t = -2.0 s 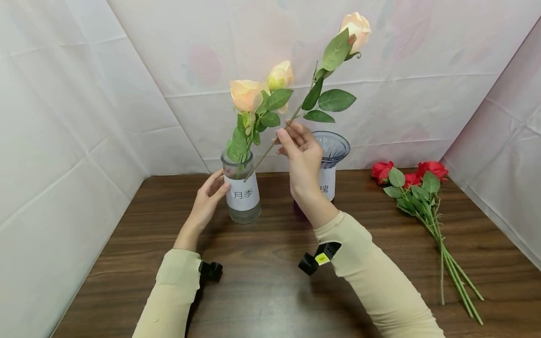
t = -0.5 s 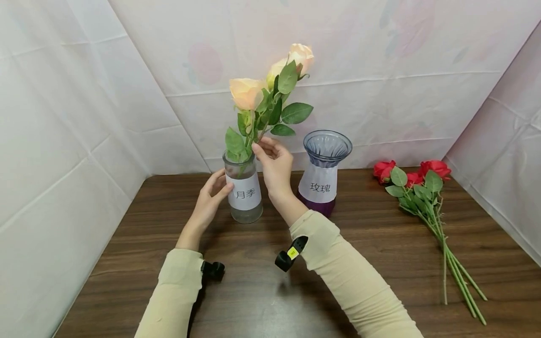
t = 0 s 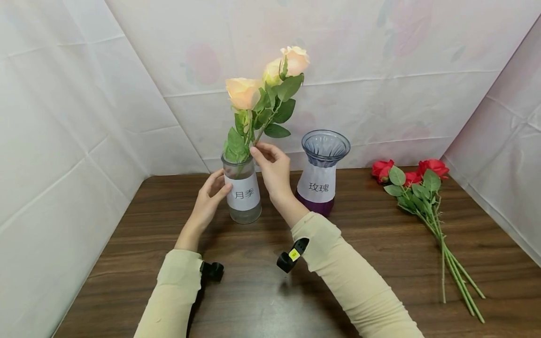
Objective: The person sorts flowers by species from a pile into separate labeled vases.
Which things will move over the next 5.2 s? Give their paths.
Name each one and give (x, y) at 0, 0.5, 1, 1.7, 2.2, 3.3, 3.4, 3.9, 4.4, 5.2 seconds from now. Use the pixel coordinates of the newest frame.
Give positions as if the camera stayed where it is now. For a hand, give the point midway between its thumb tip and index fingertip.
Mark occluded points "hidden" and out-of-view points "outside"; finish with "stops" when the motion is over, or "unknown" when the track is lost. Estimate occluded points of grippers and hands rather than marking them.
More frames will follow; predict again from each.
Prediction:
left hand: (221, 177) (220, 177) (220, 177) (218, 175) (192, 163) (254, 182) (264, 184) (292, 179) (301, 177) (301, 181)
right hand: (245, 146) (244, 146) (249, 152) (283, 167) (329, 178) (412, 192) (416, 193) (434, 199) (443, 203) (447, 213)

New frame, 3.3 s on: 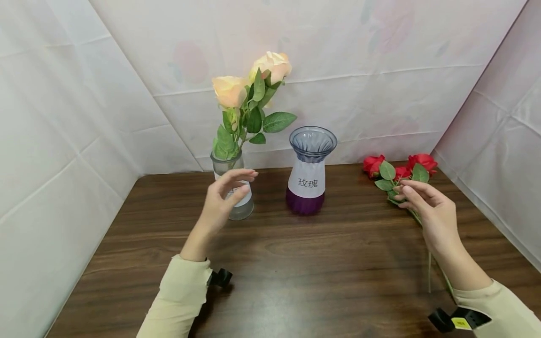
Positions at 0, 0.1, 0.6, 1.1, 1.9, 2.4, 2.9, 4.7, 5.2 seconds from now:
red rosebud with thin stem: (422, 207) (422, 207) (422, 207) (422, 207) (422, 207) (422, 207) (422, 207) hidden (437, 177)
left hand: (242, 179) (252, 180) (281, 176) (291, 173) (292, 178) stops
right hand: (396, 186) (400, 187) (418, 193) (427, 196) (433, 207) (424, 210) (423, 214) unknown

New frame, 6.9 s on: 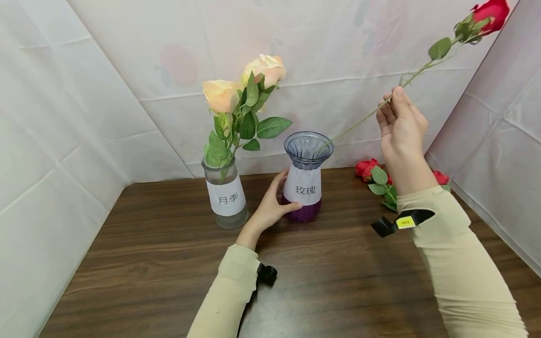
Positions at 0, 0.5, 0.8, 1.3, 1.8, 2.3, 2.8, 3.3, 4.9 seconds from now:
red rosebud with thin stem: (412, 80) (369, 83) (350, 91) (334, 101) (332, 111) (338, 122) (327, 123) stops
right hand: (388, 88) (347, 97) (328, 109) (315, 121) (314, 126) (321, 137) (347, 151) (381, 162) (439, 217)

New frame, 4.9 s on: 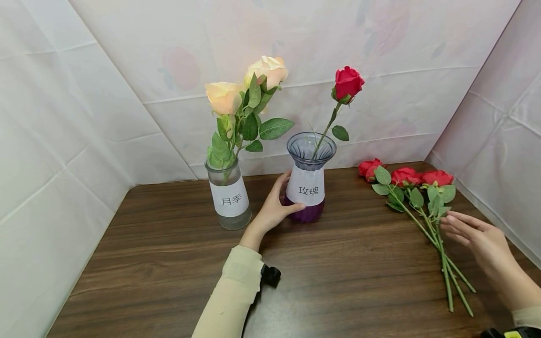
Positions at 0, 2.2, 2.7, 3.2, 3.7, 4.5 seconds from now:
red rose with leafy stem: (436, 218) (452, 212) (444, 196) (437, 173) (428, 146) (414, 104)
right hand: (443, 216) (445, 217) (441, 203) (428, 180) (416, 152) (396, 107)

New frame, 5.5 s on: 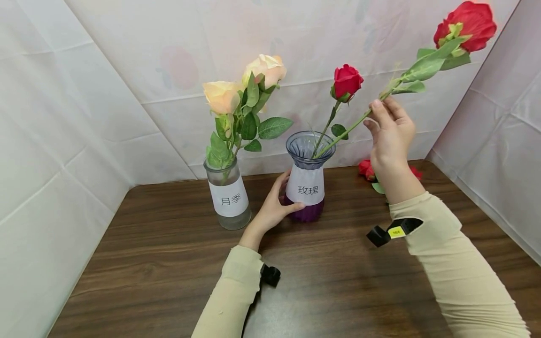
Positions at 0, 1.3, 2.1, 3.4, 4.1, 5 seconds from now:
red rose with leafy stem: (392, 88) (348, 110) (345, 115) stops
right hand: (371, 96) (329, 128) (338, 136) (414, 177) (432, 205) (424, 222)

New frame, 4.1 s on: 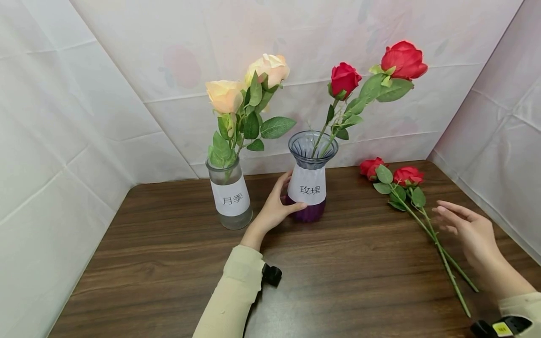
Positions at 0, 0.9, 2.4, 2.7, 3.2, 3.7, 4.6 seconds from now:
open red rose with long stem: (429, 223) (429, 223) (456, 213) (465, 204) (456, 182) (442, 151) (446, 101)
right hand: (434, 206) (425, 223) (449, 216) (459, 205) (453, 183) (432, 154) (428, 106)

